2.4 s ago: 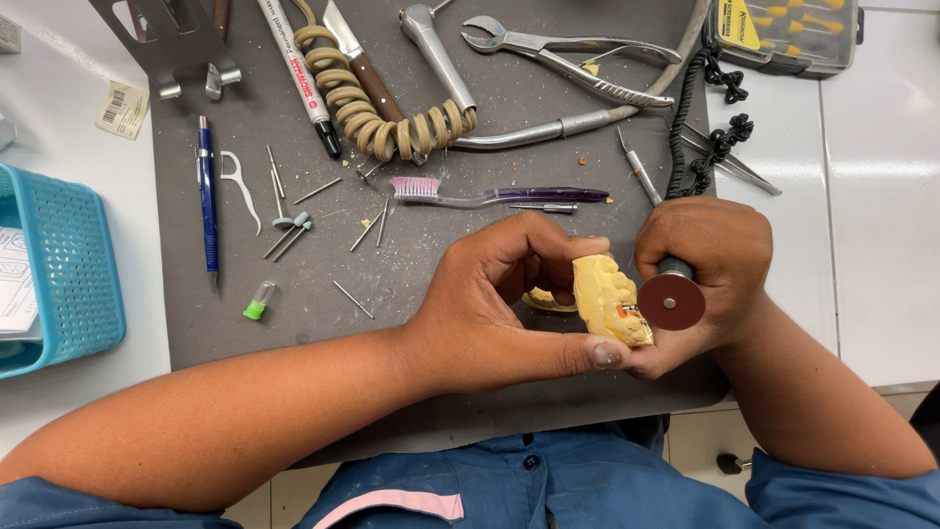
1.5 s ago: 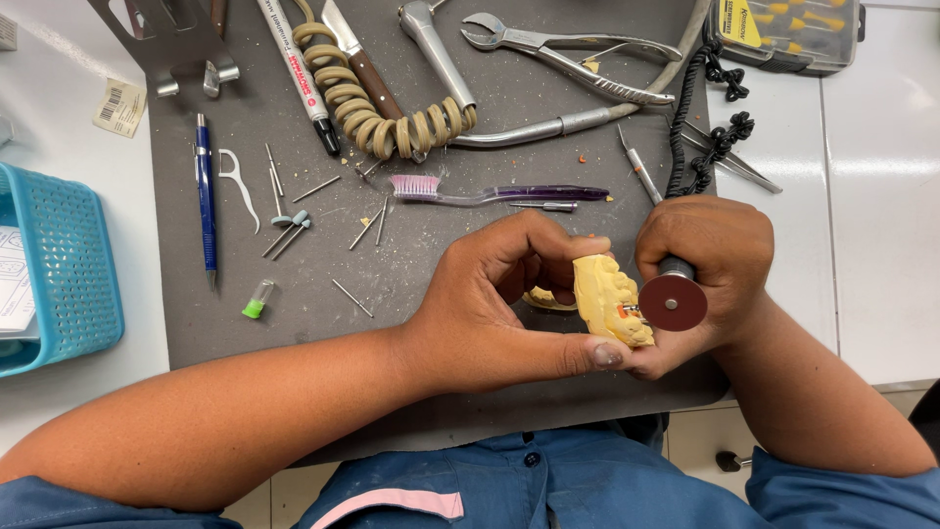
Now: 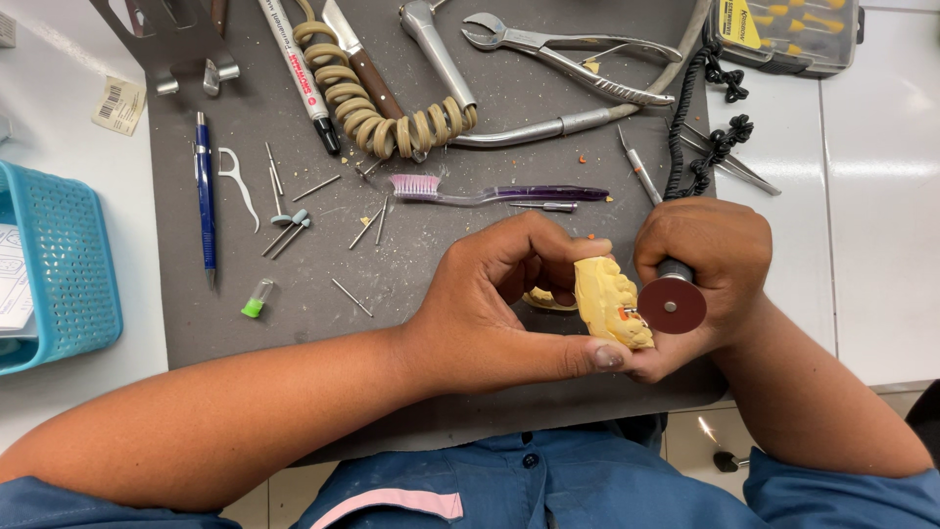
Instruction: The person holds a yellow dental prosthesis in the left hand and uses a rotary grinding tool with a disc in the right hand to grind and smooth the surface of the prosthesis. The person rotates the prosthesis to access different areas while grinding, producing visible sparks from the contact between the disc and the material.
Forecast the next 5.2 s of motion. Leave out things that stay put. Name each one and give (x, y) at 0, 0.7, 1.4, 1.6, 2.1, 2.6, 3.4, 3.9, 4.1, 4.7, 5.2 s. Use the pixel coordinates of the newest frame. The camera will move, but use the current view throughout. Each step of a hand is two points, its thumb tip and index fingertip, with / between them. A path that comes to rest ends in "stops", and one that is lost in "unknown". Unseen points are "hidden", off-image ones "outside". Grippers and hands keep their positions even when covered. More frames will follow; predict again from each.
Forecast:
yellow dental cast with metal clasps: (607, 303) (606, 305) (609, 305) (608, 305) (609, 305) (611, 305) (592, 275) (590, 292) (592, 299) (618, 278) (582, 271)
rotary grinder with red-brown disc: (673, 285) (672, 289) (673, 290) (675, 289) (675, 290) (675, 287) (677, 284) (669, 307) (671, 310) (688, 302) (652, 264)
left hand: (602, 355)/(592, 275) (601, 357)/(591, 276) (604, 360)/(594, 276) (603, 358)/(593, 275) (604, 360)/(594, 276) (604, 361)/(594, 276) (597, 339)/(554, 265) (593, 336)/(562, 318) (589, 347)/(566, 334) (586, 322)/(563, 260) (573, 303)/(544, 248)
right hand: (603, 339)/(662, 280) (604, 345)/(662, 283) (606, 343)/(658, 283) (608, 343)/(663, 284) (608, 353)/(663, 281) (609, 343)/(660, 278) (601, 319)/(667, 278) (603, 312)/(658, 283) (607, 306)/(656, 287) (629, 318)/(669, 282) (593, 317)/(648, 257)

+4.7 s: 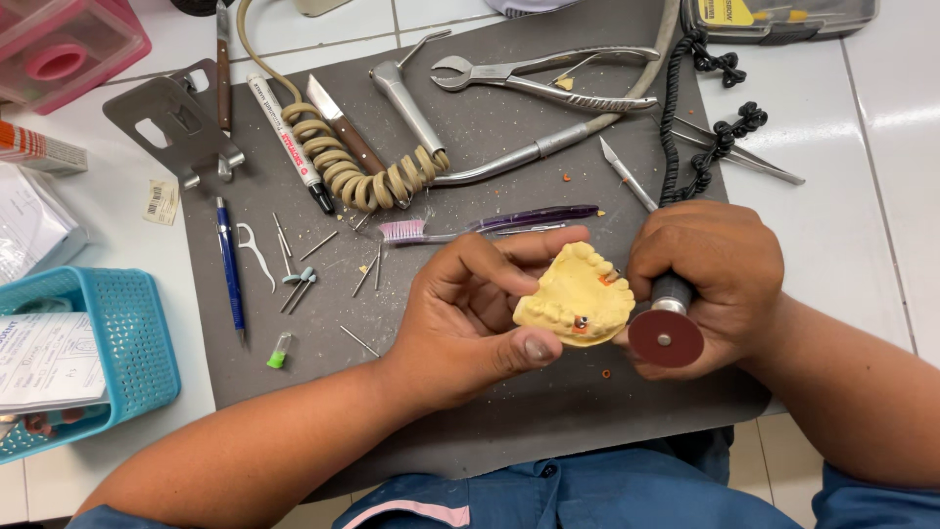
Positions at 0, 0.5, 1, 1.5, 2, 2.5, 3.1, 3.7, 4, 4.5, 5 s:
yellow dental cast with metal clasps: (576, 294) (553, 287) (542, 299) stops
rotary grinder with red-brown disc: (670, 309) (636, 269) (625, 296) stops
left hand: (543, 344)/(522, 281) (544, 322)/(516, 267) (550, 353)/(484, 280) (548, 355)/(483, 281) (551, 356)/(483, 283) (555, 353)/(488, 276) (555, 354)/(486, 281) (557, 352)/(489, 282) (558, 352)/(491, 279) (558, 356)/(489, 284) (557, 355)/(490, 288)
right hand: (608, 332)/(649, 288) (579, 332)/(634, 262) (572, 336)/(642, 280) (570, 333)/(640, 284) stops

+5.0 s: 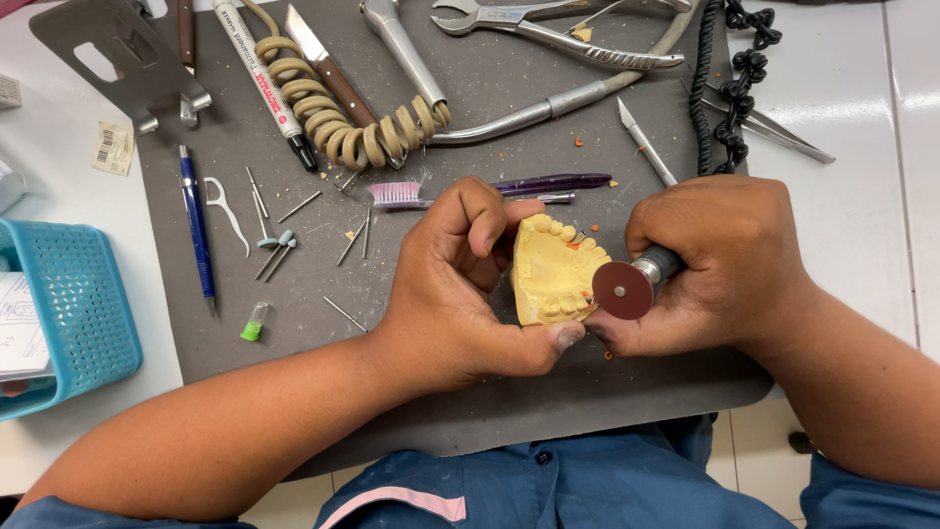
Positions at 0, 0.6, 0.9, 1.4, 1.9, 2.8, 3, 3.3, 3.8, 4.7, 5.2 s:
yellow dental cast with metal clasps: (557, 270) (560, 270) (559, 268) (563, 263) (563, 261) (563, 259) (564, 260) (564, 260) (564, 259) (565, 257) (563, 250)
rotary grinder with red-brown disc: (642, 275) (644, 274) (646, 270) (654, 264) (657, 262) (655, 257) stops
left hand: (565, 332)/(490, 256) (567, 331)/(492, 254) (570, 332)/(492, 252) (577, 328)/(499, 246) (576, 328)/(498, 246) (572, 321)/(501, 235) (575, 324)/(501, 235) (573, 322)/(499, 237) (575, 322)/(501, 237) (578, 321)/(499, 235) (573, 315)/(503, 241)
right hand: (581, 315)/(661, 262) (582, 312)/(660, 259) (585, 311)/(663, 255) (593, 299)/(672, 256) (593, 298)/(670, 254) (591, 307)/(670, 253) (591, 302)/(669, 251) (594, 307)/(669, 253) (593, 302)/(668, 254) (596, 298)/(669, 254) (602, 299)/(661, 244)

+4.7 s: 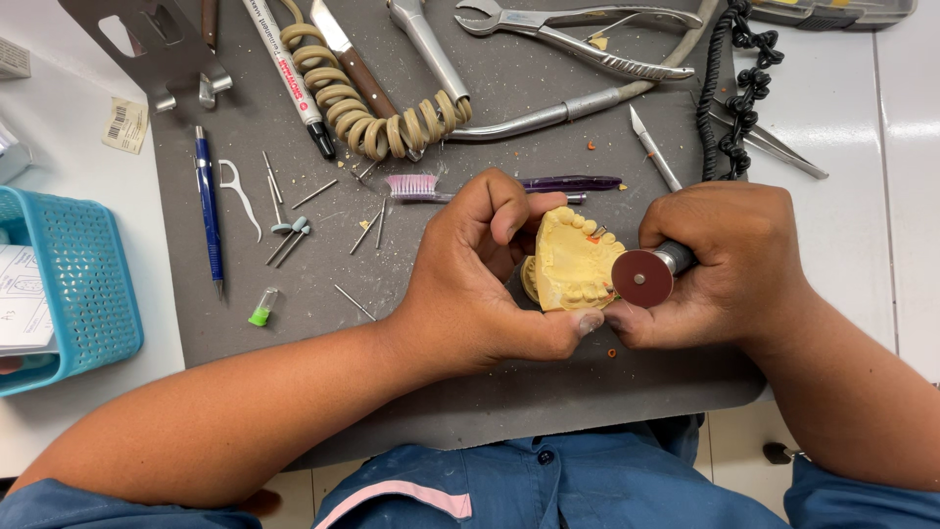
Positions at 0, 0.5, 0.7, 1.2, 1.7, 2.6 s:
yellow dental cast with metal clasps: (576, 262) (572, 255) (573, 231) (593, 215) (584, 247) (570, 263)
rotary grinder with red-brown disc: (658, 267) (656, 263) (665, 235) (683, 199) (674, 241) (650, 273)
left hand: (585, 323)/(513, 237) (579, 318)/(514, 244) (573, 284)/(516, 225) (570, 251)/(540, 210) (557, 273)/(536, 226) (568, 321)/(505, 235)
right hand: (599, 303)/(670, 265) (603, 305)/(661, 255) (605, 274)/(637, 242) (617, 249)/(655, 215) (598, 291)/(670, 238) (591, 301)/(668, 258)

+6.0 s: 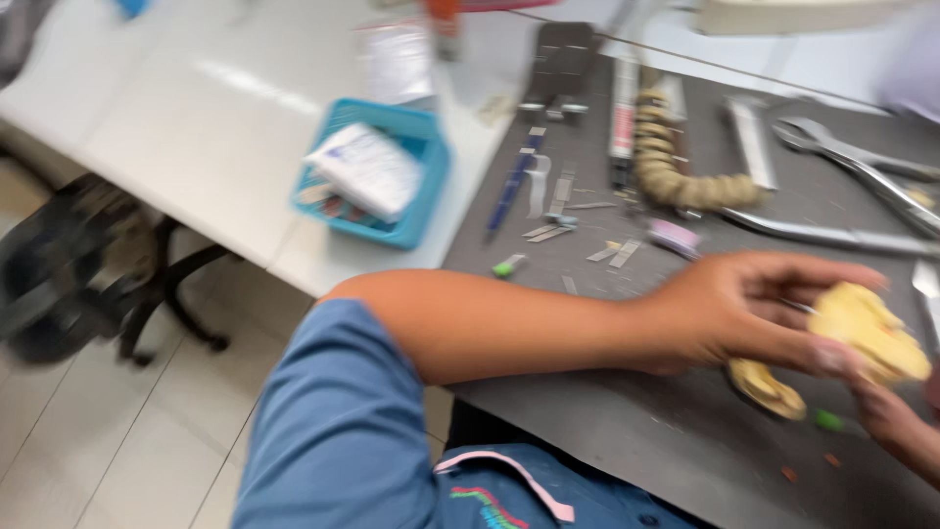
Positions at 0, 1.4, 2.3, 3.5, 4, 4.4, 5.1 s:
yellow dental cast with metal clasps: (867, 335) (852, 359) (851, 358) (848, 356) stops
left hand: (809, 354)/(838, 297) (829, 395)/(851, 309) (831, 396)/(852, 308) (835, 395)/(855, 309) (835, 394)/(855, 305) (836, 394)/(855, 308) (833, 387)/(844, 311)
right hand: (822, 387)/(893, 383) (843, 420)/outside (846, 416)/(938, 420) (837, 412)/(935, 422) stops

